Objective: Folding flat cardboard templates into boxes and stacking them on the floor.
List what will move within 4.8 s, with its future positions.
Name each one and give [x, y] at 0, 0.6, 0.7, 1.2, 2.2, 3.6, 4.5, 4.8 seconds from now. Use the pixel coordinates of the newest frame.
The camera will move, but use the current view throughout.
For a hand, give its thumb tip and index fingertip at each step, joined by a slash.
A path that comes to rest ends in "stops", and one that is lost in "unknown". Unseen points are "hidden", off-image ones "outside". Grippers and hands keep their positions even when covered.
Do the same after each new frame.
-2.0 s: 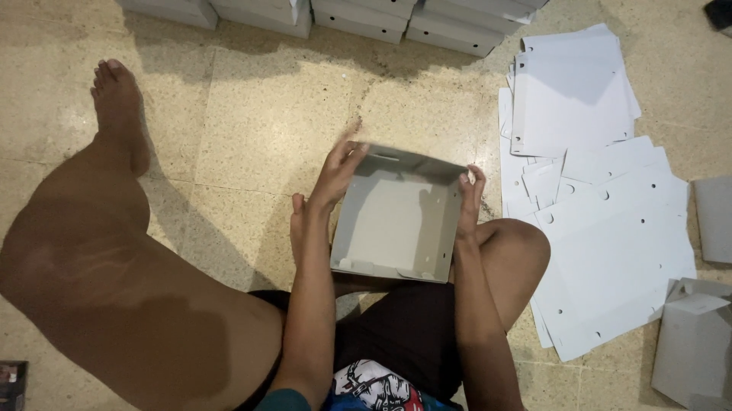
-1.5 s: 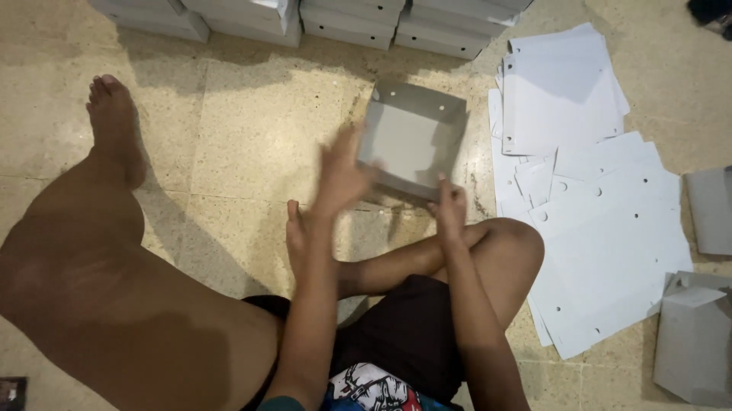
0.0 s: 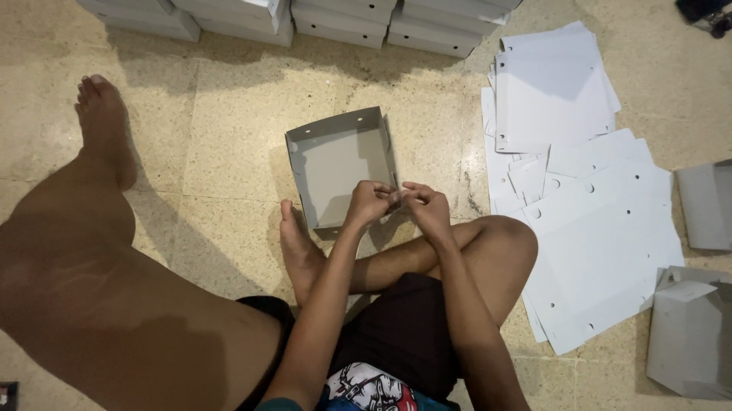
deep gray cardboard box: [341, 171] [352, 192] [353, 191] [362, 185] [360, 185] [367, 181] [366, 147] [333, 115]
left hand: [395, 198]/[392, 194] [392, 177]/[383, 167] [397, 170]/[393, 166] [406, 186]/[412, 188] [408, 171]/[410, 168] [410, 214]/[410, 225] [341, 190]/[326, 156] [352, 177]/[340, 154]
right hand: [404, 195]/[400, 195] [401, 192]/[408, 178] [404, 197]/[407, 178] [424, 183]/[422, 181] [418, 183]/[417, 173] [433, 176]/[434, 163] [380, 203]/[399, 160] [381, 173]/[394, 149]

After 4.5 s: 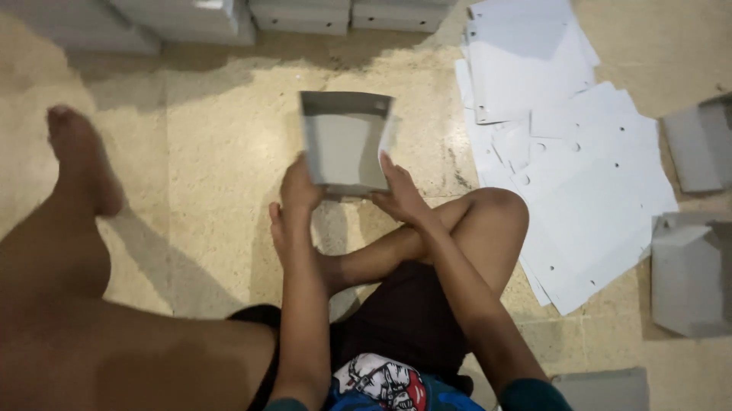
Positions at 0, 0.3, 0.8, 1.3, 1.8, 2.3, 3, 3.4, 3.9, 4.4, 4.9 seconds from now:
deep gray cardboard box: [345, 143] [307, 116] [236, 119] [209, 112] stops
shallow cardboard lid template: [531, 59] [531, 59] [531, 59] [561, 58] [674, 57] [388, 139] [373, 139] [369, 141] [366, 144] [368, 139] [365, 136]
left hand: [328, 188]/[309, 156] [337, 174]/[322, 153] [284, 167]/[277, 153] [349, 161]/[331, 133] [318, 176]/[296, 154] [373, 156]/[366, 138] [422, 189]/[421, 173] [412, 187]/[406, 179] [407, 184]/[406, 173] [409, 187]/[413, 169] [406, 185]/[406, 161]
right hand: [369, 196]/[382, 151] [367, 166]/[378, 139] [513, 129]/[524, 99] [515, 104]/[522, 114] [669, 112]/[658, 110] [451, 177]/[443, 185] [425, 170]/[422, 173] [418, 170]/[411, 177] [414, 173]/[410, 181] [415, 173]/[412, 188] [409, 178]/[405, 185]

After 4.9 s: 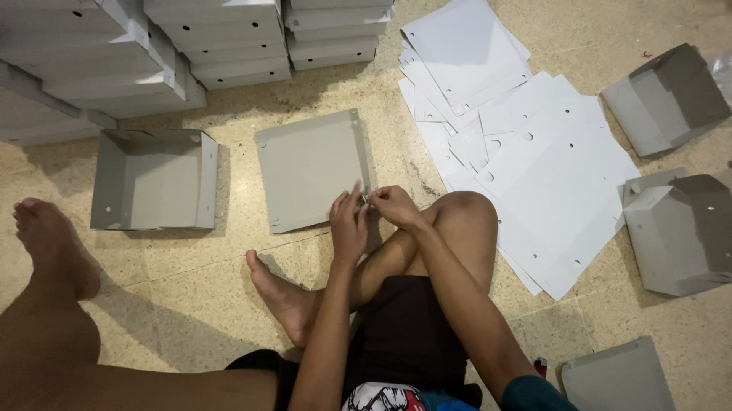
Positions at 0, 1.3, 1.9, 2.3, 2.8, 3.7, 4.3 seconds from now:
shallow cardboard lid template: [312, 171] [309, 170] [307, 171] [307, 172] [301, 176] [328, 207] [315, 219]
left hand: [366, 207]/[360, 185] [360, 202]/[363, 197] [357, 203]/[359, 199] [357, 204]/[359, 200] [354, 205]/[358, 203] [361, 227]/[363, 225] [365, 176]/[362, 166]
right hand: [369, 199]/[368, 206] [366, 195]/[370, 199] [363, 196]/[367, 198] [367, 200]/[366, 200] [362, 206]/[359, 202] [380, 182]/[383, 164] [369, 198]/[366, 183]

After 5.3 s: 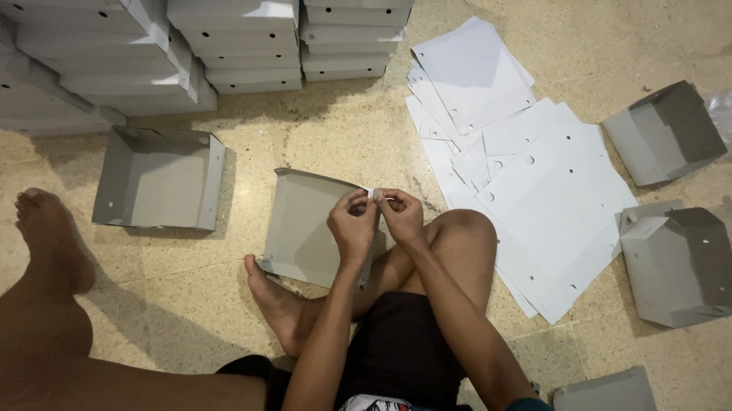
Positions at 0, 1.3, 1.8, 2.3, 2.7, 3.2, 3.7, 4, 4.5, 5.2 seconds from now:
shallow cardboard lid template: [318, 228] [319, 232] [316, 230] [315, 227] [314, 219] [324, 184] [309, 186] [307, 190] [319, 174] [311, 190]
left hand: [373, 201]/[366, 193] [369, 199]/[371, 196] [369, 199]/[368, 195] [362, 199]/[366, 198] [363, 201]/[369, 204] [379, 198]/[382, 198] [356, 217]/[359, 214] [353, 229]/[340, 206] [304, 228]/[301, 220] [280, 216]/[254, 205]
right hand: [379, 196]/[377, 194] [376, 197]/[377, 195] [374, 199]/[373, 194] [372, 207]/[375, 188] [372, 210]/[373, 188] [383, 204]/[390, 185] [367, 215]/[361, 206] [363, 224]/[363, 223] [372, 211]/[373, 210] [353, 214]/[368, 193]

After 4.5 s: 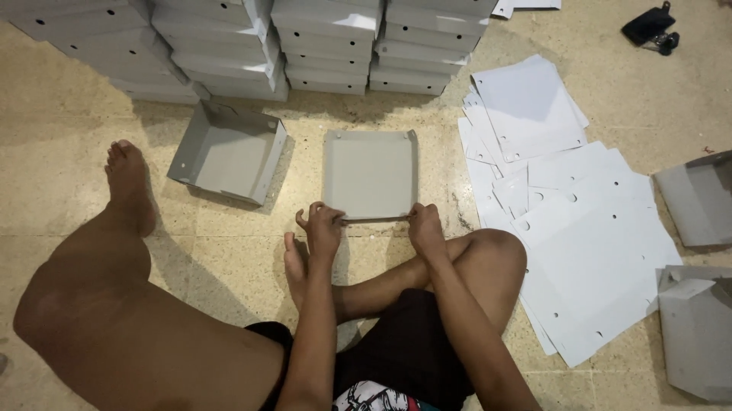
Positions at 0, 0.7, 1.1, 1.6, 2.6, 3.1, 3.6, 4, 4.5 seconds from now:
shallow cardboard lid template: [369, 175] [361, 187] [357, 198] [365, 215] [378, 231] [374, 234] [367, 234] [369, 242] [368, 242]
left hand: [346, 222]/[345, 214] [329, 205]/[307, 191] [307, 186]/[297, 180] [311, 187]/[311, 177] [330, 182]/[325, 179] [328, 188]/[320, 184] [322, 188]/[314, 182] [321, 192]/[317, 183] [320, 196]/[315, 192]
right hand: [411, 217]/[412, 217] [396, 215]/[411, 199] [408, 214]/[408, 201] [415, 197]/[417, 192] [438, 189]/[438, 170] [421, 194]/[421, 188] [414, 191]/[413, 186] [410, 192]/[414, 191] [409, 192]/[412, 192]

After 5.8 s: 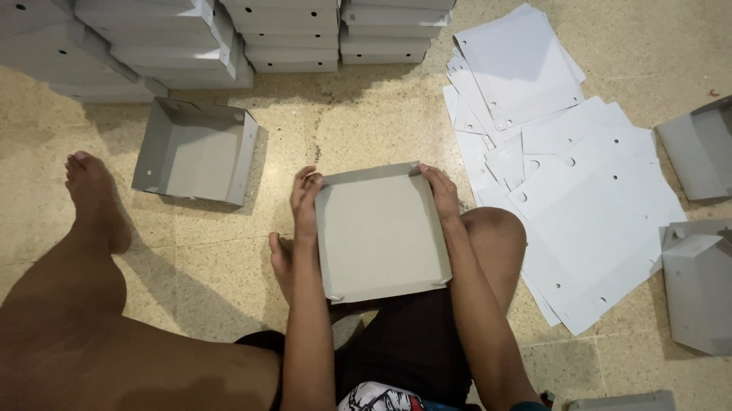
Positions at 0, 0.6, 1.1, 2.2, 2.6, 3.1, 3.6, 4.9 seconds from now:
shallow cardboard lid template: [381, 233] [394, 226] [394, 211] [378, 167] [343, 172] [335, 174] [334, 175] [329, 174]
left hand: [321, 179]/[317, 169] [325, 177]/[342, 167] [322, 187]/[337, 178] [268, 167]/[256, 155] [400, 199]/[404, 176] [386, 200]/[389, 187] [386, 199]/[387, 197] [381, 200]/[382, 197]
right hand: [425, 167]/[424, 164] [429, 164]/[425, 167] [437, 175]/[431, 176] [443, 159]/[439, 159] [402, 181]/[405, 184] [391, 197]/[392, 196] [393, 197]/[393, 198] [390, 196]/[387, 196]

